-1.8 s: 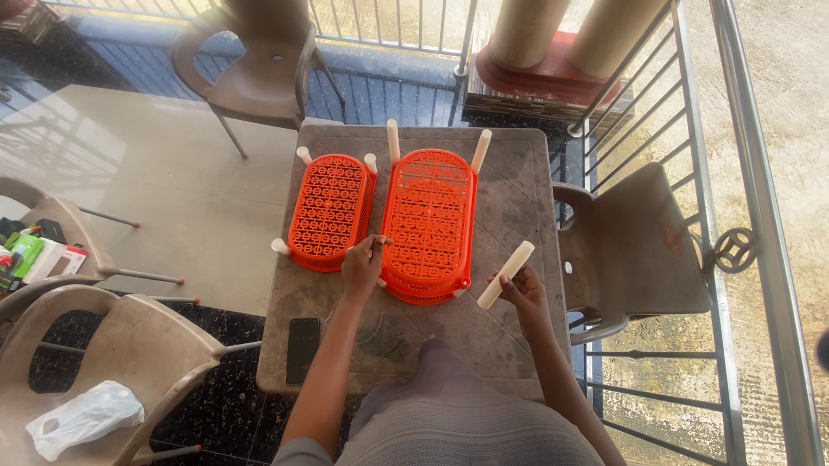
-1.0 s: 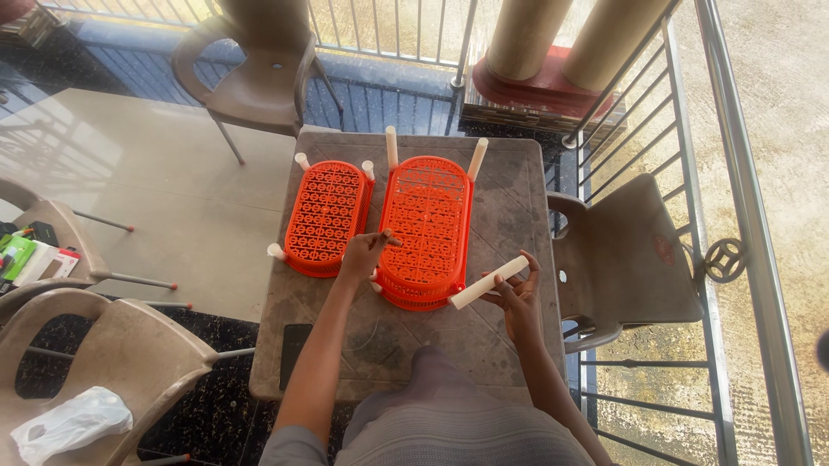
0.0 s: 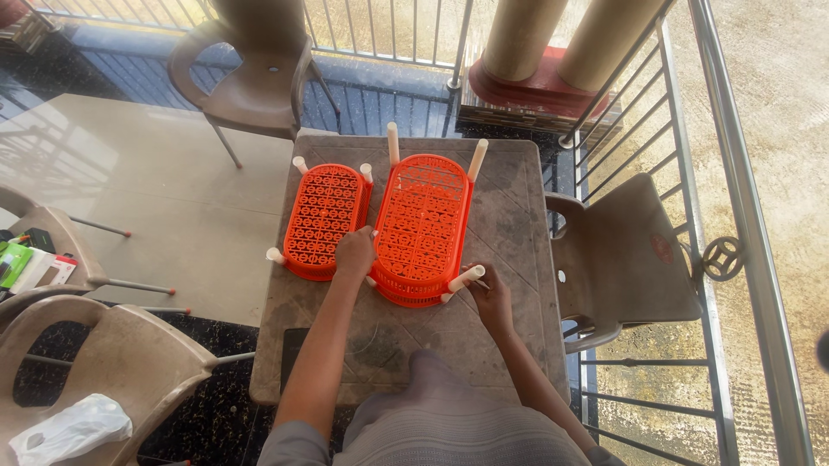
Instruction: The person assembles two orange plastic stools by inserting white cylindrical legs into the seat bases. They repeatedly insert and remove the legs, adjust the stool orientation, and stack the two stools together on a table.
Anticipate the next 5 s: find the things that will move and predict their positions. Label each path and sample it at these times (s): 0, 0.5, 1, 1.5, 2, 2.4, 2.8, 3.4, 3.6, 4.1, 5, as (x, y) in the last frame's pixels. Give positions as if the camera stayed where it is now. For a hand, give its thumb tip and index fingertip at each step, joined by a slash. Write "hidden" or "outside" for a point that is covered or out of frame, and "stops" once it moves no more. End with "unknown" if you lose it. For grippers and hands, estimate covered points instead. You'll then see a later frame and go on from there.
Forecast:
white cylindrical plastic leg: (466, 278) (460, 281) (455, 291) (460, 271) (461, 278) (455, 283) stops
left hand: (373, 234)/(370, 241) (371, 234)/(368, 241) (373, 232)/(369, 240) (370, 236)/(351, 219) (432, 300)/(436, 271) (434, 304)/(448, 278) (431, 303)/(447, 280) (431, 301)/(449, 283) (427, 302)/(446, 287) (429, 304)/(444, 290) (435, 307)/(448, 291)
right hand: (465, 281)/(470, 267) (459, 287)/(459, 276) (452, 296)/(455, 282) (450, 277)/(461, 263) (458, 287)/(466, 256) (460, 285)/(456, 263) (459, 279)/(464, 262) (456, 284)/(457, 269) (456, 282)/(461, 266) (456, 283)/(459, 270) (451, 291)/(458, 277)

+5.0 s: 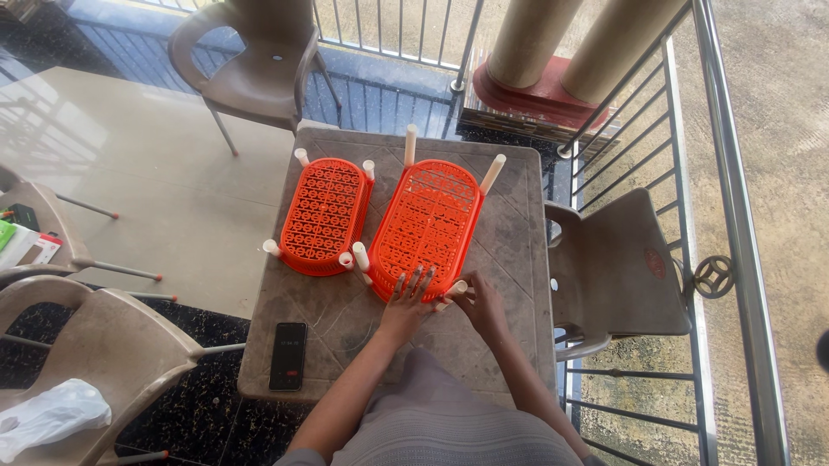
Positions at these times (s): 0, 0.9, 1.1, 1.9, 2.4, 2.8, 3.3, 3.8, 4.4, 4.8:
two-tier orange plastic basket rack: (427, 230) (425, 241) (419, 247) (439, 271) (441, 274) (424, 249) (420, 216) stops
white cylindrical plastic leg: (456, 290) (449, 299) (445, 296) (491, 351) (476, 358) (448, 334) (450, 284) (444, 286) (450, 288) (454, 289)
left hand: (432, 310)/(446, 295) (411, 318)/(416, 293) (402, 315)/(377, 299) (463, 282)/(447, 283) (461, 288)/(445, 295) (443, 260)/(431, 263) (440, 236)/(429, 242) (434, 236)/(422, 242) (423, 241)/(411, 251) (418, 243)/(406, 254)
right hand: (450, 295)/(458, 282) (446, 306)/(445, 295) (443, 305)/(442, 292) (507, 320)/(534, 302) (483, 341)/(496, 328) (464, 313)/(474, 307) (453, 278)/(472, 274) (445, 272)/(451, 286) (437, 295)/(449, 284) (431, 285)/(437, 291)

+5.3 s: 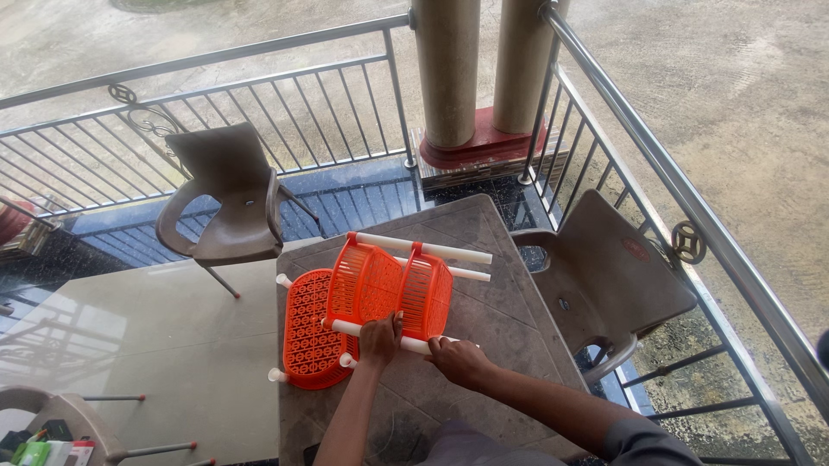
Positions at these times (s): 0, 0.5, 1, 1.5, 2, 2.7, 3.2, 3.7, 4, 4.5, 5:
two-tier orange plastic basket rack: (390, 294) (388, 298) (392, 309) (388, 317) (388, 316) (384, 315) (385, 309) (386, 309) (386, 305) (388, 300) (385, 293)
white cylindrical plastic leg: (459, 342) (440, 341) (458, 359) (455, 373) (450, 371) (448, 372) (451, 362) (454, 358) (451, 361) (458, 344) (457, 339)
left hand: (400, 313)/(396, 326) (397, 318)/(391, 335) (414, 292)/(409, 305) (414, 289)/(405, 297) (410, 287)/(403, 298) (407, 289)/(400, 299) (410, 280)/(406, 291) (408, 279)/(403, 290) (410, 277)/(404, 286) (398, 321)/(389, 345) (395, 310)/(389, 341)
right hand: (426, 359)/(439, 346) (426, 358)/(430, 357) (456, 319)/(459, 300) (446, 308)/(460, 293) (444, 293)/(450, 314) (436, 297)/(444, 299) (422, 398)/(430, 369) (406, 385)/(418, 373) (409, 372)/(410, 393) (426, 371)/(433, 350) (428, 360)/(436, 344)

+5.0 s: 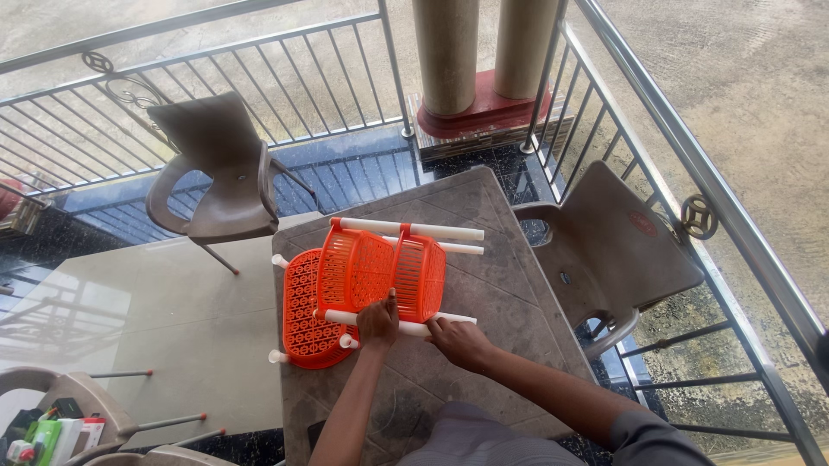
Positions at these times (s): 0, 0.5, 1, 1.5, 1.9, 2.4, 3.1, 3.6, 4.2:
two-tier orange plastic basket rack: (382, 274) (385, 270) (433, 273) (436, 295) (433, 294) (402, 260) (396, 258) stops
white cylindrical plastic leg: (456, 318) (487, 312) (521, 305) (532, 283) (526, 280) (508, 275) (513, 261) (503, 263) (502, 264)
left hand: (394, 291)/(388, 321) (393, 282)/(387, 296) (362, 268)/(381, 283) (360, 295)/(384, 299) (358, 304)/(379, 305) (299, 297)/(324, 272) (320, 313)/(336, 323) (346, 293)/(354, 306) (341, 298)/(348, 312)
right hand: (428, 340)/(435, 323) (443, 306)/(433, 321) (509, 299)/(541, 270) (526, 264)/(523, 277) (517, 255)/(515, 267) (556, 246)/(535, 261) (514, 257)/(501, 265) (495, 272)/(491, 271) (494, 270)/(496, 281)

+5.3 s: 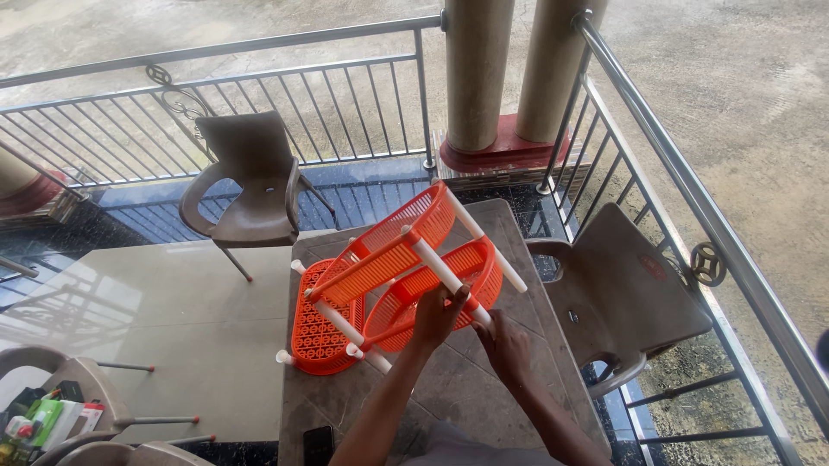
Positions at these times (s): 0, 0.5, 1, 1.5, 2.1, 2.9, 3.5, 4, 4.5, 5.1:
two-tier orange plastic basket rack: (412, 272) (408, 257) (413, 257) (460, 257) (440, 290) (436, 272) (442, 258) (435, 263) (443, 313) (441, 310)
white cylindrical plastic leg: (481, 316) (464, 328) (458, 341) (448, 372) (404, 369) (448, 358) (444, 348) (419, 370) (471, 366) (501, 346)
left hand: (468, 289)/(465, 293) (453, 288)/(451, 303) (449, 294)/(452, 312) (462, 327)/(462, 318) (379, 336)/(373, 309) (450, 348)/(424, 315) (398, 387)/(391, 373) (408, 396)/(400, 379) (386, 368)/(381, 361) (389, 354)/(405, 346)
right hand: (475, 325)/(489, 315) (459, 341)/(466, 333) (459, 349)/(454, 362) (447, 364)/(448, 358) (514, 314)/(513, 309) (483, 252)/(489, 230) (461, 332)/(459, 304) (472, 316)/(473, 292) (534, 313)/(523, 300) (494, 348)/(487, 350)

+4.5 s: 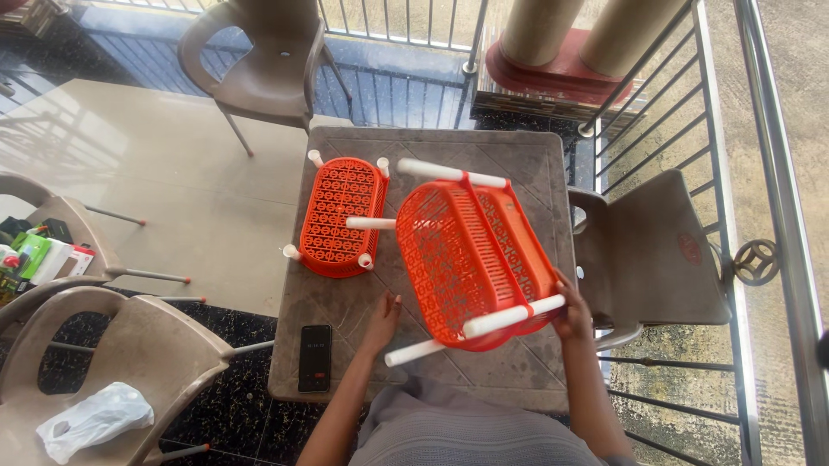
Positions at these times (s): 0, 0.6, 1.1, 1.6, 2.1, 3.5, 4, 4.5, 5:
two-tier orange plastic basket rack: (473, 261) (474, 259) (470, 267) (469, 273) (466, 292) stops
orange plastic basket with short white feet: (342, 215) (342, 215) (342, 215) (344, 223) (351, 238) (324, 302) (306, 297) (332, 303) (337, 351)
white cylindrical plastic leg: (495, 321) (534, 310) (527, 334) (523, 344) (520, 354) (520, 354) (520, 354) (520, 354) hidden
left hand: (397, 300)/(390, 291) (408, 289)/(422, 283) (385, 288)/(378, 276) (368, 275)/(372, 258) (313, 238)/(316, 227) (310, 431)/(281, 386) (211, 329)/(219, 309) (193, 343)/(191, 318) (142, 368)/(196, 306)
right hand: (561, 282)/(552, 266) (509, 304)/(498, 304) (529, 323)/(511, 314) (516, 356)/(521, 336) (516, 356)/(521, 344) (553, 329)/(538, 312) (546, 340)/(537, 318) (462, 368)/(471, 319) (453, 330)/(506, 288)

